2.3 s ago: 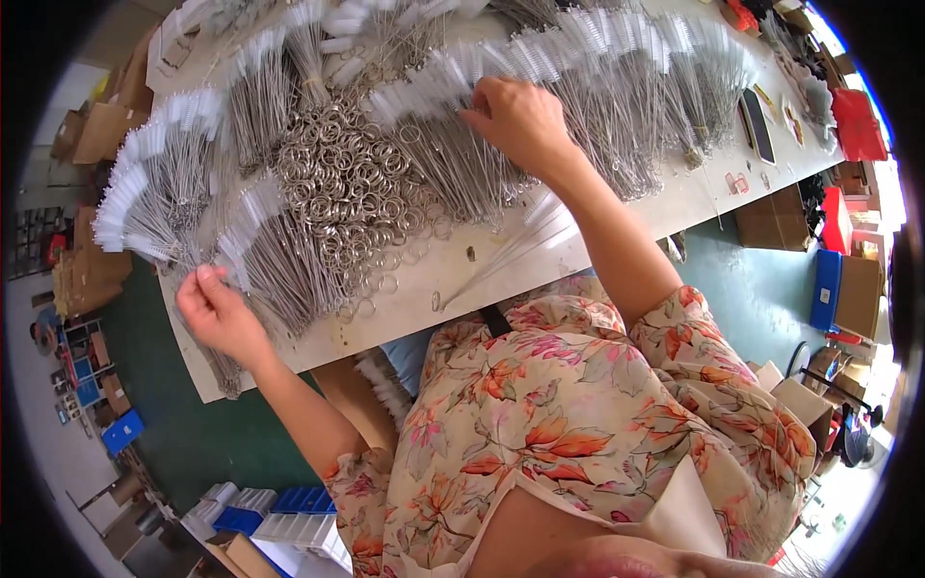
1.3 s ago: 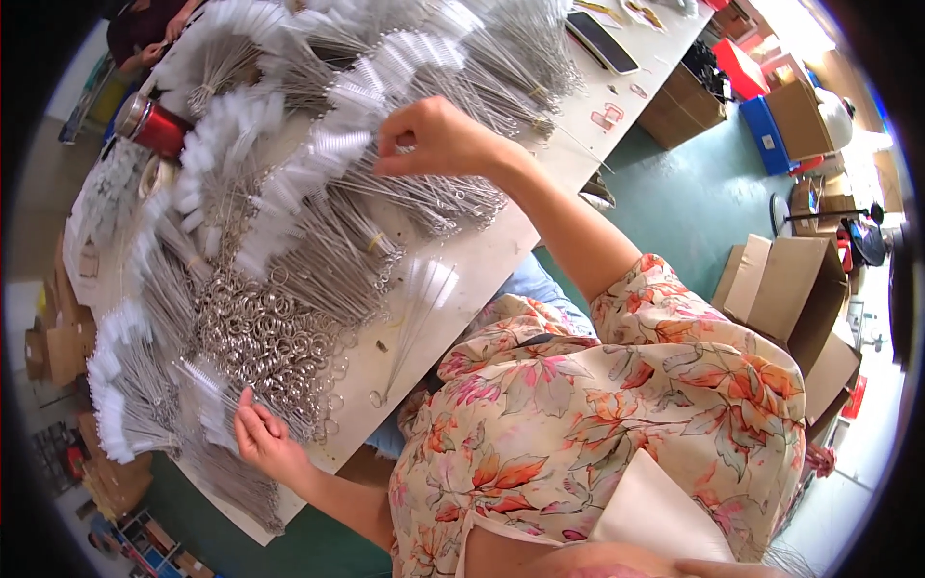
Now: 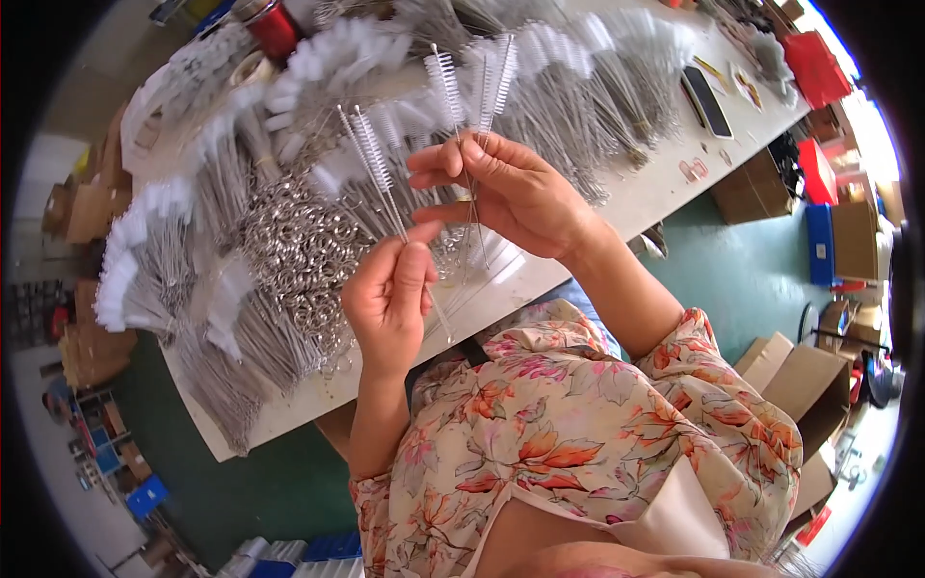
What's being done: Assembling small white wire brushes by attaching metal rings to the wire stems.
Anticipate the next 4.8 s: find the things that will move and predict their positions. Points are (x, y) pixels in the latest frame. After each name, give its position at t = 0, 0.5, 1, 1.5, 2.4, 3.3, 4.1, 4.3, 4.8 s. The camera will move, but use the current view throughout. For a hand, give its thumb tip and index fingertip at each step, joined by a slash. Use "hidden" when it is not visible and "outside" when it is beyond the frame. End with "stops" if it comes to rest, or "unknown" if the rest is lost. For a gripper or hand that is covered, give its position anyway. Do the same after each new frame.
bunch of white wire brushes: (387, 202) (345, 232) (300, 275) (306, 271) (394, 339) (457, 295) (389, 348) (393, 340) (353, 334)
few white wire brushes: (470, 144) (498, 69) hidden hidden hidden hidden hidden hidden hidden
wire brush set on metal ring: (477, 282) (477, 282) (477, 282) (477, 282) (477, 282) (477, 282) (382, 347) (390, 343) (364, 329)
left hand: (416, 244)/(431, 231) (376, 266)/(397, 260) (331, 301)/(352, 290) (337, 297)/(358, 288) (376, 275)/(361, 269) (436, 344)/(399, 314) (360, 354)/(356, 336) (368, 357)/(368, 333) (346, 345)/(319, 318)
right hand: (476, 138)/(454, 169) (532, 34)/(508, 49) (640, 29)/(643, 28) (632, 46)/(639, 41) (361, 215)/(343, 232) (453, 325)/(463, 329) (406, 349)/(398, 346) (406, 334)/(403, 332) (360, 331)/(358, 327)

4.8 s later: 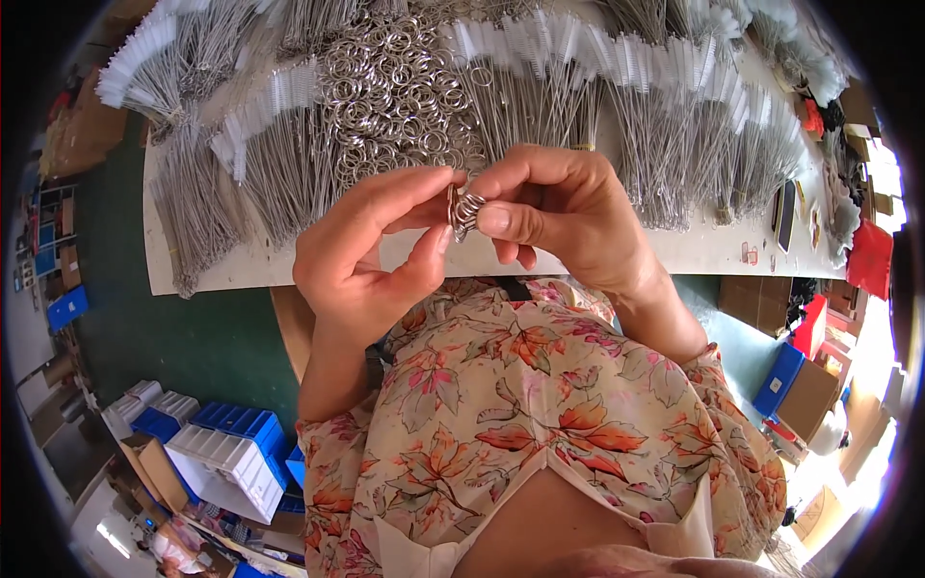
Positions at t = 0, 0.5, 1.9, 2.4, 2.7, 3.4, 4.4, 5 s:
bunch of white wire brushes: (468, 212) (446, 193) (441, 218) (422, 205) (431, 219) (380, 214) (329, 296) hidden
wire brush set on metal ring: (457, 212) (446, 199) (431, 208) (414, 192) (414, 197) (390, 190) (337, 289) hidden
left hand: (440, 220)/(439, 168) (424, 198)/(426, 147) (408, 194)/(412, 174) (381, 184)/(389, 172) (375, 183)/(397, 174) (302, 156)/(330, 133) (372, 277)/(370, 268) (404, 306)/(404, 306)
right hand: (488, 215)/(475, 208) (462, 201)/(453, 192) (454, 214)/(450, 208) (439, 197)/(431, 200) (438, 200)/(430, 203) (390, 196)/(388, 173) (390, 280)/(383, 278) (350, 305)/(349, 313)

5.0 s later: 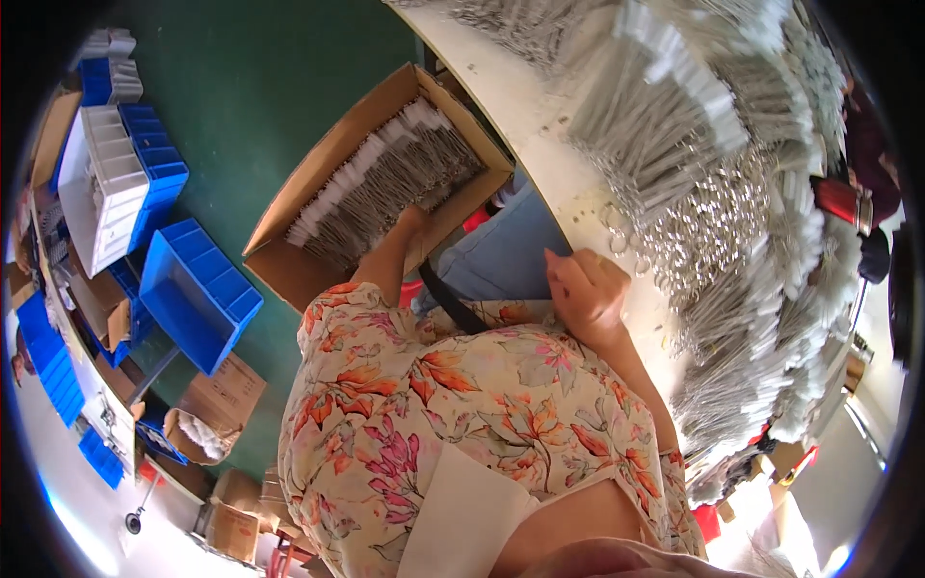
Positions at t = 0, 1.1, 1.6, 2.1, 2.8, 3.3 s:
left hand: (421, 224)/(419, 222) (476, 181)/(479, 190) (444, 151)/(437, 155) (421, 138)/(415, 144) (335, 223)/(320, 226) (301, 171)/(295, 162)
right hand: (555, 260)/(561, 271) (525, 251)/(515, 256) (518, 231)/(508, 240) (493, 233)/(482, 244) (492, 251)/(485, 247) (471, 251)/(464, 241)

